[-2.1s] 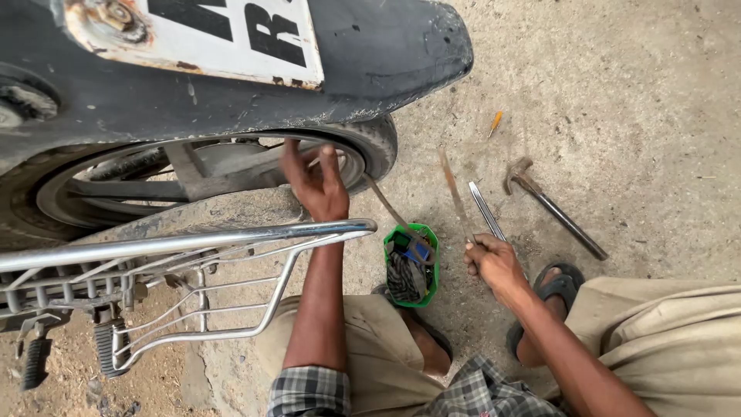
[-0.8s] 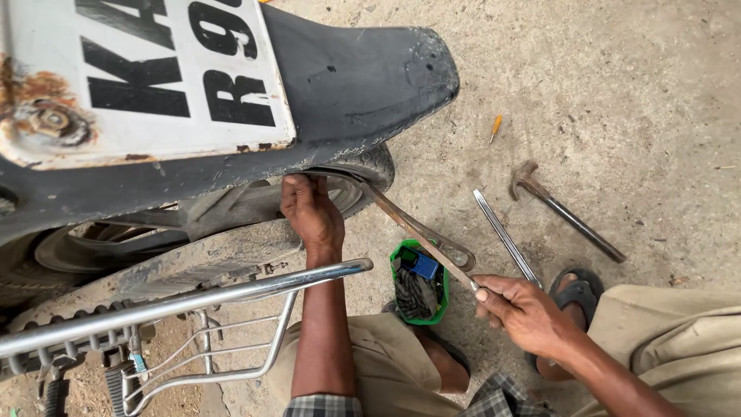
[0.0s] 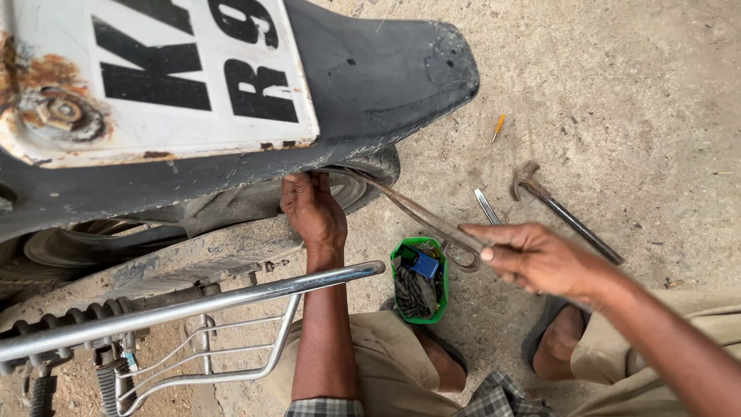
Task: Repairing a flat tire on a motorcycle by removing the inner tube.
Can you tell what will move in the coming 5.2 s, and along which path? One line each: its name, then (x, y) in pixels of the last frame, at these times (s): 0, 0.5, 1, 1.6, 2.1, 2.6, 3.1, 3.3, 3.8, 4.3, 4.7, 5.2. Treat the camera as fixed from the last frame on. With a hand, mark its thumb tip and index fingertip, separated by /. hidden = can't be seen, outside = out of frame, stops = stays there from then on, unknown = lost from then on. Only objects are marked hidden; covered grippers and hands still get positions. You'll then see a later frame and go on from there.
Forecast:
rusty flat tire lever: (428, 220) (433, 192) (420, 240) (441, 280) (429, 285) (417, 291) (404, 297) (396, 292) (389, 285) (370, 279) (363, 276) (361, 275)
loop-handled tire lever: (421, 225) (421, 225) (421, 225) (421, 225) (421, 225) (423, 223) (612, 231) (499, 253) (435, 224) (426, 265) (406, 230) (394, 222)
left hand: (290, 177)/(308, 179) (294, 171)/(310, 173) (295, 173)/(303, 171) (449, 269)/(455, 273) unknown
right hand: (478, 256)/(460, 233) (489, 224)/(469, 207) (448, 279)/(438, 248) (496, 208)/(498, 222) (461, 235)/(458, 229) (452, 218)/(454, 216) (629, 166)/(605, 172) (493, 200)/(491, 201) (414, 263)/(416, 235) (455, 324)/(456, 265) (453, 284)/(443, 225) (439, 271)/(428, 218)

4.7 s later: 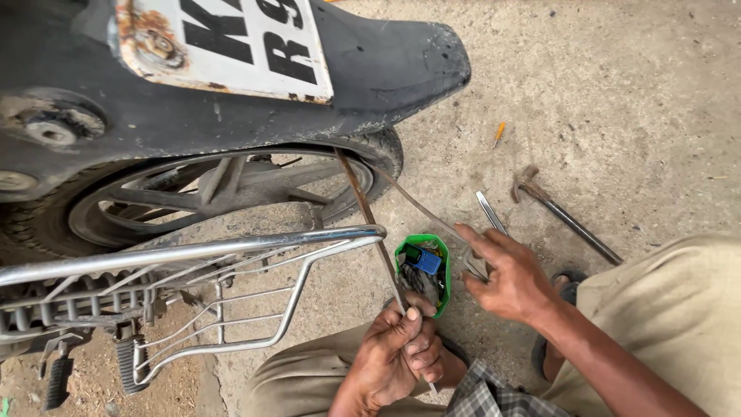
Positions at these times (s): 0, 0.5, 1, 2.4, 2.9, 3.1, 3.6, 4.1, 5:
rusty flat tire lever: (386, 261) (384, 260) (393, 266) (421, 264) (385, 259) (386, 261) (354, 257) (339, 253) (327, 251)
loop-handled tire lever: (426, 214) (416, 207) (406, 207) (398, 232) (400, 221) (395, 228) (392, 226) (387, 229) (384, 244)
left hand: (412, 309)/(429, 309) (412, 307)/(429, 307) (418, 305)/(433, 306) (452, 261)/(469, 278) (414, 288)/(419, 295) (410, 278)/(416, 264) (373, 312)/(349, 295) (350, 309)/(332, 296) (332, 315)/(311, 302)
right hand: (466, 276)/(457, 221) (453, 263)/(443, 213) (424, 273)/(427, 220) (423, 264)/(412, 267) (406, 274)/(407, 264) (401, 262)/(401, 259) (401, 268)/(400, 265) (395, 277)/(395, 269) (382, 281)/(381, 283)

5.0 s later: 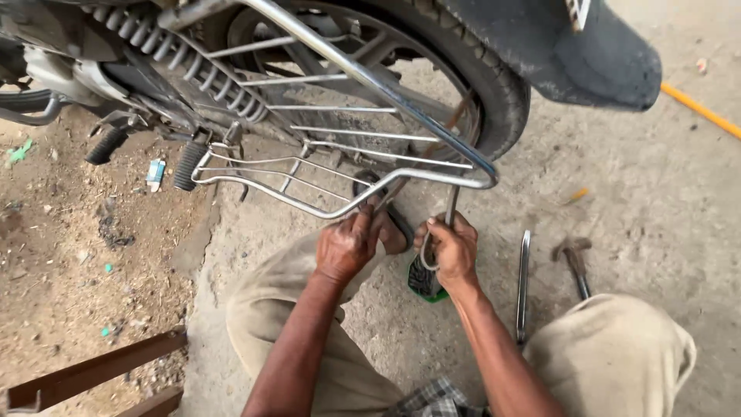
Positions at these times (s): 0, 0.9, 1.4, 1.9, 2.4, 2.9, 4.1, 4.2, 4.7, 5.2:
rusty flat tire lever: (413, 166) hidden hidden (428, 138) (426, 145) (445, 160) (488, 119) (480, 122) (475, 134) (444, 129)
loop-handled tire lever: (453, 195) (448, 184) (465, 175) (480, 167) (471, 166) (469, 173) (482, 147) (481, 155) (483, 169) (468, 180)
left hand: (382, 219)/(372, 197) (371, 210)/(372, 196) (369, 193)/(370, 185) (380, 189)/(370, 186) (382, 199)/(384, 199) (427, 181)/(422, 184) (425, 180)/(427, 174) (421, 179)/(422, 171) (409, 177)/(412, 167) (394, 182)/(405, 172)
right hand: (434, 221)/(432, 222) (426, 218)/(425, 214) (410, 197)/(412, 200) (449, 198)/(448, 204) (441, 189)/(438, 197) (430, 202)/(432, 209) (428, 204)/(435, 201) (428, 209)/(435, 206) (431, 223)/(436, 225) (431, 215)/(433, 214)

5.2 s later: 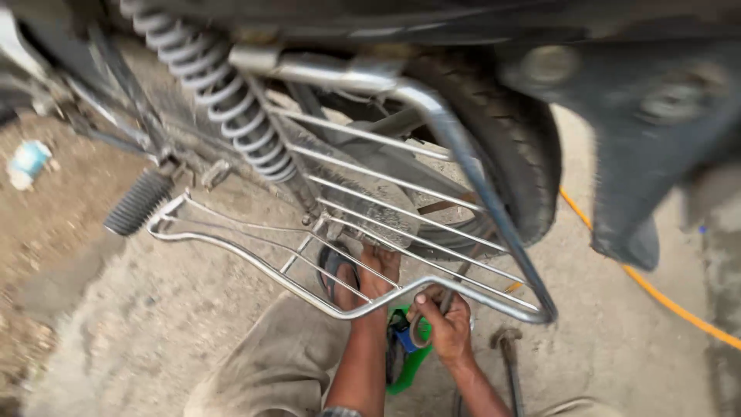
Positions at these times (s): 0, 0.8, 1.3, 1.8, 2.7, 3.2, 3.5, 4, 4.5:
rusty flat tire lever: (431, 208) (437, 216) (415, 220) (414, 195) (414, 210) (415, 210) (418, 210) (435, 193) (435, 193)
loop-handled tire lever: (461, 273) (461, 270) (392, 246) (417, 246) (412, 262) (413, 260) (416, 264) (424, 249) (424, 249)
chrome tire lever: (499, 383) (499, 383) (499, 383) (499, 383) (454, 386) (449, 391) (469, 370) (545, 341) (548, 308)
left hand: (369, 246)/(384, 240) (446, 319)/(424, 286) (399, 287)/(393, 263) (406, 288)/(394, 287) (393, 329)/(383, 294) (393, 330)/(387, 300) (403, 330)/(386, 285) (431, 336)/(421, 306) (470, 233)/(443, 203)
right hand: (420, 301)/(420, 298) (429, 323)/(427, 296) (346, 300)/(343, 281) (397, 362)/(395, 335) (443, 394)/(452, 393) (437, 397)/(440, 401) (461, 372)/(453, 377) (542, 381)/(534, 378) (565, 343)/(568, 345)

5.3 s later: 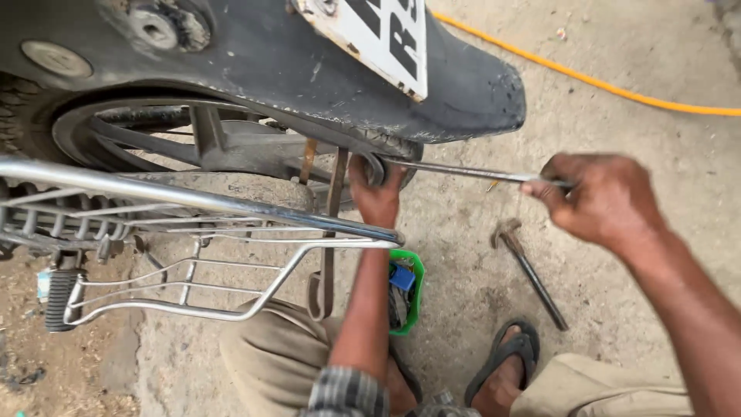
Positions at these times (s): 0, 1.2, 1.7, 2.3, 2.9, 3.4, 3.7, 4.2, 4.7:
chrome tire lever: (492, 176) (532, 154) (524, 158) (519, 156) (506, 168) (515, 175) (514, 178) (509, 190) (512, 206)
claw hammer: (528, 272) (523, 266) (681, 269) outside (640, 286) (698, 307) (680, 316) (532, 290) (496, 285)
left hand: (407, 170)/(370, 157) (547, 186)/(526, 177) (568, 164)/(535, 158) (558, 163)/(527, 160) (551, 178)/(518, 174) (545, 192)/(520, 183) (544, 199)/(525, 180) (547, 214)/(519, 200) (552, 227)/(544, 199)
right hand: (529, 184)/(546, 178) (515, 270)/(526, 269) (722, 241)/(680, 230) outside (631, 260)/(646, 220) (668, 290)/(673, 273) (642, 291)/(679, 252) (535, 266)/(554, 260) (617, 186)/(551, 193)

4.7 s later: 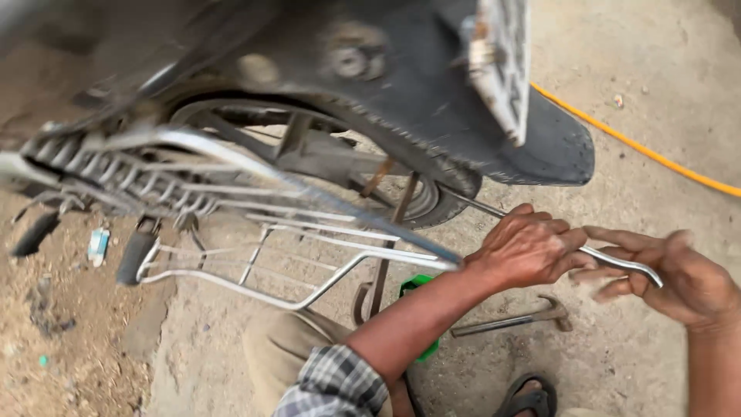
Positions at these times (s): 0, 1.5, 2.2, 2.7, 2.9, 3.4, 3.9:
rusty flat tire lever: (370, 188) (384, 177) (383, 175) (407, 167) (417, 167) (379, 176) (370, 171)
loop-handled tire lever: (389, 243) (394, 208) (393, 215) (403, 212) (416, 210) (382, 208) (363, 206)
chrome tire lever: (553, 237) (469, 275) (443, 273) (474, 276) (485, 276) (509, 278) (512, 294)
left hand: (587, 264)/(582, 238) (379, 244)/(372, 231) (370, 252)/(374, 232) (371, 250)/(373, 235) (375, 247)/(375, 242) (357, 247)/(351, 226) (404, 266)/(392, 249)
right hand: (652, 238)/(586, 236) (455, 322)/(456, 319) (420, 318)/(423, 311) (395, 277)/(394, 284) (401, 284)/(400, 293) (493, 313)/(495, 308) (513, 333)/(517, 335)

